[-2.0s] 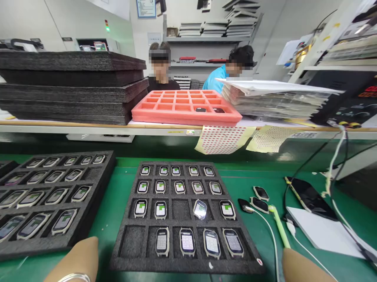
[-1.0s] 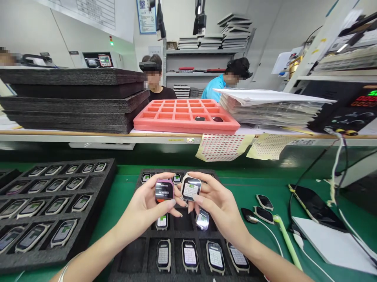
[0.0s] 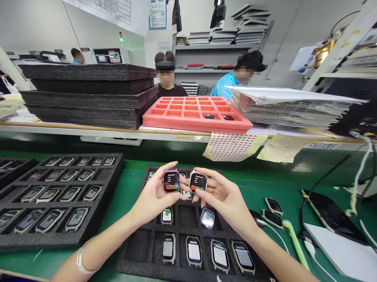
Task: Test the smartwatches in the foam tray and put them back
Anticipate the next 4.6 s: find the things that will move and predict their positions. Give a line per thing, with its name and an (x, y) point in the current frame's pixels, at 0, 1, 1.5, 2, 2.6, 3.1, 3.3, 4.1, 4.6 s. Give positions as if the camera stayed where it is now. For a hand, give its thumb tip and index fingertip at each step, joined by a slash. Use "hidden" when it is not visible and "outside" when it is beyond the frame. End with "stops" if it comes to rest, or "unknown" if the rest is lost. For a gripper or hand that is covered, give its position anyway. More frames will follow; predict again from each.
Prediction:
purple smartwatch: (171, 181) (171, 182) (155, 208) (141, 241) hidden hidden hidden (143, 247) (143, 247)
silver smartwatch: (198, 182) (197, 187) (179, 205) (188, 216) (190, 220) stops
silver smartwatch: (168, 248) (168, 248) (168, 248) (168, 248) (168, 253) (170, 235) (171, 225) (175, 188) (173, 190)
silver smartwatch: (194, 251) (194, 251) (194, 251) (194, 251) (191, 258) (194, 236) (195, 224) (200, 184) (198, 188)
left hand: (183, 191)/(180, 163) (183, 192)/(179, 163) (162, 221)/(161, 189) (139, 248)/(147, 233) (158, 257)/(164, 245) unknown
right hand: (197, 189)/(195, 169) (196, 196)/(194, 175) (181, 215)/(174, 197) (194, 232)/(187, 218) (193, 275)/(192, 249) unknown

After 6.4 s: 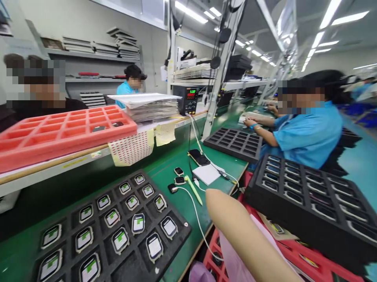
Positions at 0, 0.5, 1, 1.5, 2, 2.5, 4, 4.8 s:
silver smartwatch: hidden hidden (76, 204) (56, 211) (51, 213) (57, 213) (89, 255) hidden

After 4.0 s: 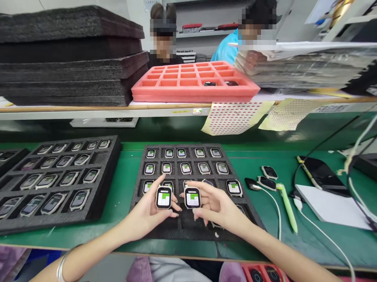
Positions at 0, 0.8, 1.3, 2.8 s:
silver smartwatch: (164, 197) hidden hidden (181, 225)
silver smartwatch: (192, 197) hidden hidden (200, 220)
silver smartwatch: (222, 222) (222, 222) (222, 229) (197, 189)
silver smartwatch: (244, 222) (244, 222) (243, 228) (221, 186)
left hand: (173, 208)/(167, 174) (206, 226)/(214, 218) (215, 232)/(224, 226) (203, 187)/(208, 176)
right hand: (192, 210)/(186, 183) (248, 231)/(238, 211) (246, 245)/(240, 221) (225, 177)/(213, 171)

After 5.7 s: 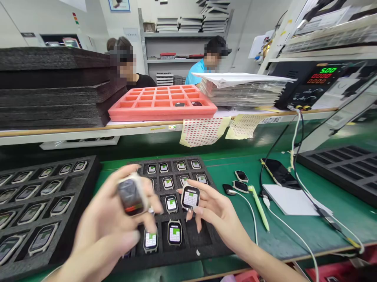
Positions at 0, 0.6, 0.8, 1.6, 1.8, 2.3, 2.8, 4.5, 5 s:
purple smartwatch: hidden hidden hidden hidden hidden hidden hidden (123, 233) (92, 262)
silver smartwatch: (171, 204) (171, 204) (171, 204) (171, 204) (171, 204) (171, 204) (171, 204) (171, 204) (99, 205)
silver smartwatch: (150, 239) (150, 239) (150, 239) (150, 239) (150, 239) (150, 239) (150, 239) (150, 239) (45, 252)
silver smartwatch: (174, 233) (174, 233) (174, 233) (174, 233) (174, 233) (174, 233) (174, 233) (174, 233) (121, 226)
silver smartwatch: hidden (172, 200) (170, 197) (168, 196) (166, 195) (168, 195) (167, 197) (191, 224) (128, 226)
silver smartwatch: (190, 197) (198, 196) (195, 197) (197, 207) (195, 210) (199, 211) (199, 214) (210, 196) (159, 208)
black foam tray of smartwatches: (168, 206) (168, 206) (168, 206) (168, 206) (168, 206) (168, 206) (168, 206) (172, 196) (129, 198)
right hand: (194, 205)/(188, 180) (195, 194)/(192, 185) (197, 203)/(190, 182) (200, 204)/(190, 192) (199, 220)/(189, 193) (204, 222)/(194, 193) (205, 227)/(194, 196) unknown

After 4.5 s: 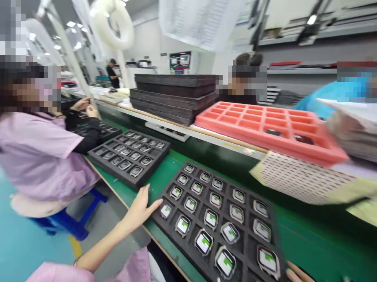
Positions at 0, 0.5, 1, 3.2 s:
purple smartwatch: (166, 210) (152, 207) (104, 147) hidden
silver smartwatch: (211, 219) (170, 180) (142, 154) hidden
silver smartwatch: (183, 226) (137, 182) (109, 154) hidden
silver smartwatch: (204, 241) (176, 201) (123, 163) hidden
silver smartwatch: (225, 262) (172, 208) (140, 174) hidden
silver smartwatch: (268, 261) (200, 216) (159, 189) hidden
black foam tray of smartwatches: (215, 219) (185, 189) (142, 160) hidden
left hand: (161, 202)/(156, 188) (139, 187)/(149, 201) (93, 138)/(96, 140) unknown

